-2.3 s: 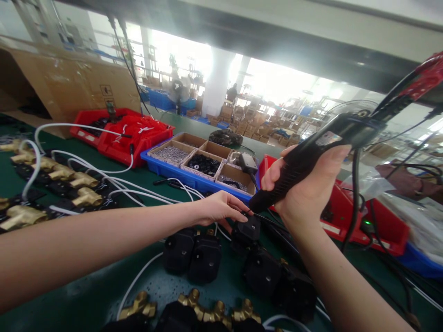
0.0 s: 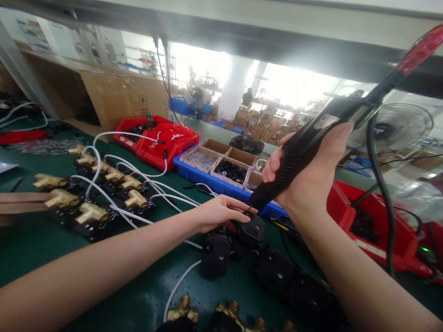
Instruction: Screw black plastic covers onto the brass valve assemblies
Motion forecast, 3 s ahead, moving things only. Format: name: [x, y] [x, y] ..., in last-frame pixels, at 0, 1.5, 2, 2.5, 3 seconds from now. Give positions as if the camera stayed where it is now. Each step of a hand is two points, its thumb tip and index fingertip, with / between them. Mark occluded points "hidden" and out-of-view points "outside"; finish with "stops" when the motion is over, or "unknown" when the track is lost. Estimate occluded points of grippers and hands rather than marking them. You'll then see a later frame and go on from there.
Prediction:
black electric screwdriver: [308, 148] [322, 151] [380, 169] [357, 158] [273, 140]
valve assembly with black cover: [249, 233] [252, 234] [246, 271] stops
valve assembly with black cover: [216, 254] [216, 254] [216, 254] [216, 253] [227, 232]
left hand: [253, 222]/[258, 213] [257, 227]/[260, 219] [252, 258]/[261, 230] [219, 278]/[225, 235] [227, 225]/[230, 217]
right hand: [360, 117]/[283, 146] [377, 117]/[293, 165] unknown

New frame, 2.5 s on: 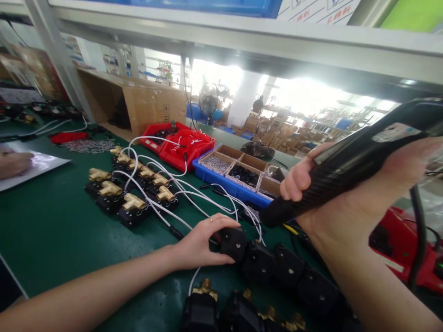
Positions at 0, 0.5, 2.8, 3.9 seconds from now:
black electric screwdriver: [353, 164] [293, 149] hidden hidden
valve assembly with black cover: [233, 244] [243, 228] [234, 240] [234, 240]
valve assembly with black cover: [201, 312] [201, 312] [205, 304] [213, 295]
left hand: [235, 265]/[240, 230] [243, 221]/[245, 215] outside/[211, 281] [210, 284]/[218, 258]

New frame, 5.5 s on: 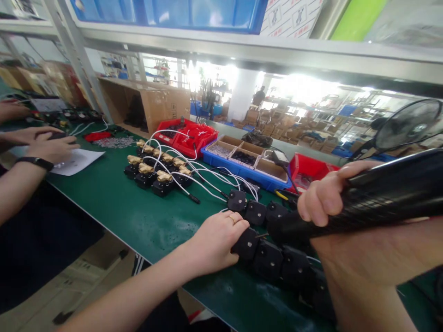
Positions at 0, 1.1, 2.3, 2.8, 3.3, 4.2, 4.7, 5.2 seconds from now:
black electric screwdriver: [374, 196] [303, 155] [309, 159] [374, 184] outside [361, 165] [356, 168] [334, 166]
valve assembly with black cover: [246, 244] [249, 227] [249, 229] [244, 246] stops
valve assembly with black cover: [268, 261] [268, 261] [268, 261] [268, 261] [268, 248] [275, 232] stops
left hand: [236, 250]/[251, 229] [253, 220]/[255, 213] [254, 224]/[255, 217] [245, 233]/[256, 222] [259, 258]/[271, 238] [277, 227]/[270, 218] stops

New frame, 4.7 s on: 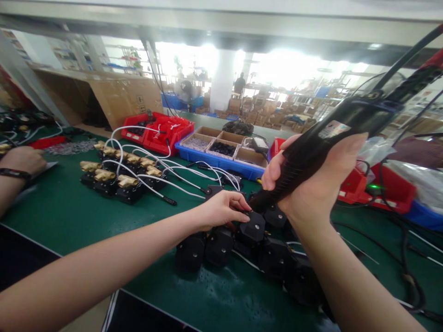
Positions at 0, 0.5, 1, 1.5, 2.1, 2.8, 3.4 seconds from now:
black electric screwdriver: [320, 149] [296, 149] [318, 151] [370, 173] outside [381, 163] [382, 153]
valve assembly with black cover: [252, 227] [252, 227] [251, 229] [249, 248] [246, 251] [242, 254] [242, 254]
valve assembly with black cover: [276, 258] [276, 258] [276, 258] [276, 258] [271, 233] [278, 226] [276, 227]
left hand: [254, 223]/[247, 213] [254, 224]/[249, 214] [253, 225]/[247, 214] [261, 273]/[260, 237] [269, 255]/[276, 226] [284, 229]/[275, 215] [279, 224]/[272, 215]
right hand: [385, 117]/[285, 152] [327, 120]/[272, 148] [383, 111]/[286, 153] outside/[358, 152] unknown

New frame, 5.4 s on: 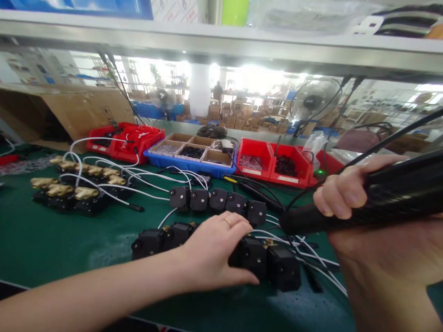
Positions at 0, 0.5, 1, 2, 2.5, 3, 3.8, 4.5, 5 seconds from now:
black electric screwdriver: hidden [376, 169] [342, 153] [327, 154] hidden hidden [408, 173] [420, 177] hidden
valve assembly with black cover: [252, 258] [256, 226] [256, 225] [255, 228] hidden hidden hidden hidden [249, 254]
valve assembly with black cover: [284, 268] [284, 268] [284, 268] [284, 268] [285, 274] [280, 234] [280, 237] [281, 241] [276, 269]
left hand: [255, 281]/[253, 234] [260, 244]/[261, 215] [258, 218]/[260, 213] [258, 222]/[259, 215] [291, 305]/[288, 254] [286, 253]/[289, 223] [287, 229]/[288, 222] [288, 234]/[290, 226] [229, 211]/[231, 202]

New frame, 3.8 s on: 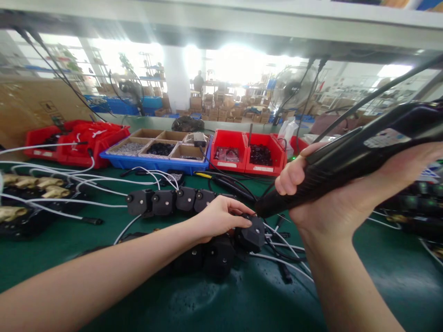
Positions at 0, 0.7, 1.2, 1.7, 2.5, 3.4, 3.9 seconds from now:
black electric screwdriver: [353, 159] [364, 162] hidden hidden [238, 185] stops
valve assembly with black cover: [76, 285] [76, 285] [76, 285] [83, 271] [101, 263] [138, 287] [153, 285]
valve assembly with black cover: [119, 265] [119, 265] [119, 265] [119, 265] [125, 258] [164, 274] [177, 269]
valve assembly with black cover: [190, 258] [190, 258] [190, 258] [190, 258] [190, 258] [194, 259] [204, 253]
valve assembly with black cover: [219, 256] [219, 256] [219, 256] [219, 256] [219, 256] [216, 240] [228, 238]
valve assembly with black cover: hidden hidden [220, 256] [220, 256] [220, 256] [246, 249] hidden
valve assembly with black cover: [251, 233] [251, 238] [245, 270] [245, 270] [245, 270] [274, 266] [292, 263]
left hand: [254, 226]/[257, 217] [255, 232]/[258, 221] [181, 218]/[189, 206] [112, 270]/[122, 238] [129, 266]/[145, 235] [161, 281]/[181, 246] [156, 283]/[176, 251]

